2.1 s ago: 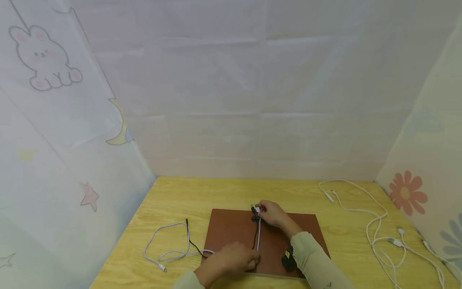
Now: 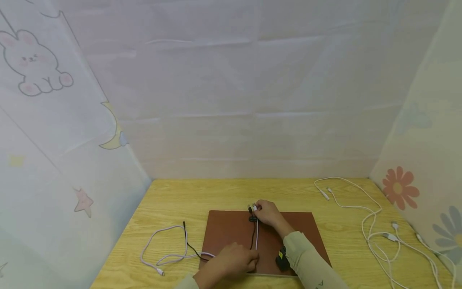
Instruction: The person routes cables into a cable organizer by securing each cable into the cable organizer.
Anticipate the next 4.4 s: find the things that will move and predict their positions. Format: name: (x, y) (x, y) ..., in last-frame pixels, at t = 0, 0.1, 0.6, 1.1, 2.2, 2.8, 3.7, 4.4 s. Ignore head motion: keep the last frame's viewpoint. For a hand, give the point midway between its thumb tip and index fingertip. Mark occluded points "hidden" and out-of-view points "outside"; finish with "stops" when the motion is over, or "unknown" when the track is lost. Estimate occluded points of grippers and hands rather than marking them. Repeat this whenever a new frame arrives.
right hand: (259, 212) (259, 212) (259, 213) (259, 213) (282, 205) (295, 205) (314, 209) (339, 214)

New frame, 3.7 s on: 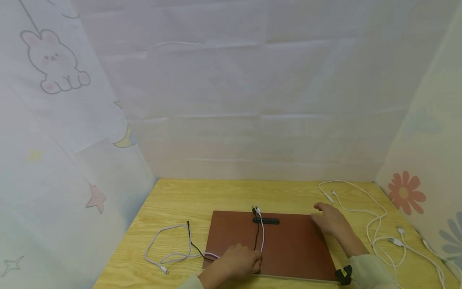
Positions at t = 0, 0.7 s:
right hand: (319, 211) (344, 217)

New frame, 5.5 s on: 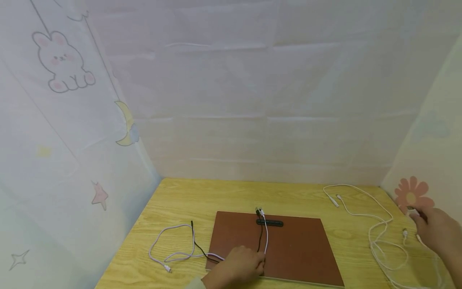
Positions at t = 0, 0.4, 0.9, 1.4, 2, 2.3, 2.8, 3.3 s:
white USB cable: hidden (397, 274) (388, 258) (377, 254) (368, 249) (360, 248) (346, 236) (339, 231)

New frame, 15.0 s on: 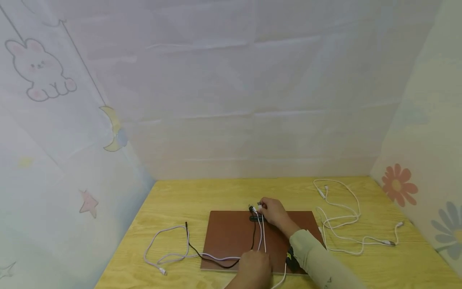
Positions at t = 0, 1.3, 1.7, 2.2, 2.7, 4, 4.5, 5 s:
white USB cable: (285, 271) (285, 273) (285, 274) (285, 274) (288, 272) (290, 261) stops
left hand: (270, 272) (273, 268) (270, 265) (267, 257) (267, 258) (265, 258) stops
right hand: (264, 210) (265, 210) (265, 209) (265, 212) (266, 215) (295, 199) (310, 199) (330, 197)

